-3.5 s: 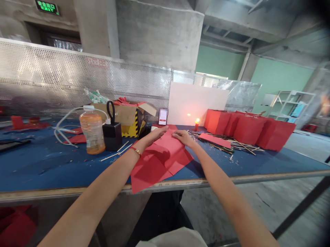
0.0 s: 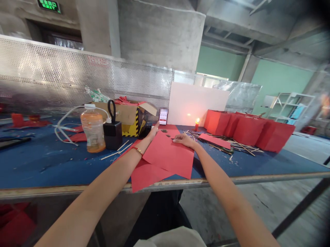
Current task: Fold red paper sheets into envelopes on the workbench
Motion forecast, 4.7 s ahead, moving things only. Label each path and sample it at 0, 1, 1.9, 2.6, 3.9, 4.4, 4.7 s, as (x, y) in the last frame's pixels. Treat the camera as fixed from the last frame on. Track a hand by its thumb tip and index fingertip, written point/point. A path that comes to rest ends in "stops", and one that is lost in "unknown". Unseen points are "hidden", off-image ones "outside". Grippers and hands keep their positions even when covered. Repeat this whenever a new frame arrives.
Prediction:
creased red paper sheet: (170, 152) (165, 136) (178, 126) (178, 127) (167, 136) (165, 147) (166, 149)
left hand: (164, 123)/(168, 134) (156, 128)/(154, 127) (179, 147)/(175, 128) (180, 143)/(176, 123) (148, 129)/(144, 122) (158, 139)/(159, 136) unknown
right hand: (172, 141)/(175, 143) (184, 131)/(185, 136) (182, 128)/(183, 131) (176, 128)/(179, 132) (188, 128)/(188, 131) (184, 146)/(185, 145) (183, 144)/(187, 145)

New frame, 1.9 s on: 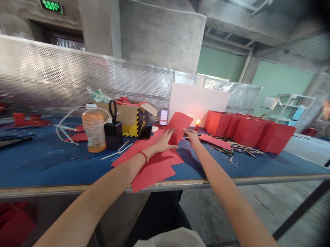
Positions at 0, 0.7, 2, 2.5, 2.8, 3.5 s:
creased red paper sheet: (178, 127) (178, 127) (168, 136) (165, 147) stops
left hand: (179, 148)/(175, 129) (180, 143)/(177, 124) (149, 129)/(144, 123) (158, 139)/(160, 137) unknown
right hand: (182, 128)/(184, 132) (177, 129)/(179, 133) (188, 129)/(189, 132) (184, 146)/(186, 146) (183, 144)/(187, 146) (185, 147)/(189, 148)

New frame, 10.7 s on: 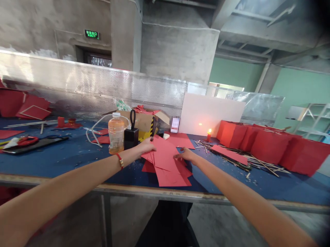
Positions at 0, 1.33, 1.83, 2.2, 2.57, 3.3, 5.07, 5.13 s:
stack of red paper sheets: (167, 161) (188, 149) (187, 152) (185, 147) (184, 131) (176, 133) (180, 139) (180, 139)
left hand: (157, 149)/(157, 140) (162, 138)/(161, 139) (171, 153)/(170, 149) (169, 126)/(178, 135) (180, 129)/(176, 124) (170, 128)/(166, 128) (163, 125)/(164, 127) (165, 127)/(166, 128)
right hand: (174, 158)/(177, 151) (201, 141)/(205, 140) (202, 137)/(204, 137) (195, 138)/(196, 135) (190, 135)/(192, 131) unknown

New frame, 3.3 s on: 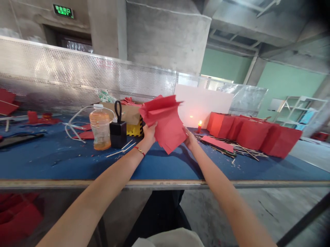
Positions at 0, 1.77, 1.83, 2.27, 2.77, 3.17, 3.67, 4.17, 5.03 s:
stack of red paper sheets: (166, 125) (170, 132) (170, 132) (170, 131) (172, 133) (173, 132) (169, 133) stops
left hand: (159, 121)/(155, 121) (152, 117)/(154, 120) (154, 119)/(155, 120) (161, 130)/(159, 125) (160, 131)/(161, 130) (161, 136)/(163, 135) (161, 131)/(160, 126) (160, 126)/(159, 125) (164, 129)/(162, 125)

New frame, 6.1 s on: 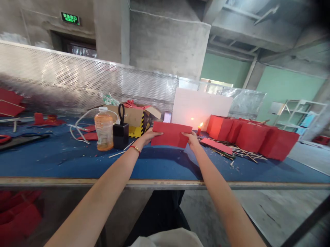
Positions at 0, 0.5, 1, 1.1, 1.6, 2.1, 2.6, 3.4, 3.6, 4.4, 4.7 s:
stack of red paper sheets: (171, 134) (175, 130) (167, 121) (165, 121) (169, 129) (169, 132) (170, 130) (165, 117) (164, 115) (168, 122) (169, 124)
left hand: (164, 135)/(163, 130) (166, 134)/(164, 131) (166, 124)/(162, 121) (163, 123)/(161, 121) (168, 128)/(165, 126) (169, 133)/(167, 129) (169, 138)/(167, 131) (166, 125)/(164, 122) (165, 124)/(163, 122) (167, 129)/(164, 125) (167, 131)/(165, 127)

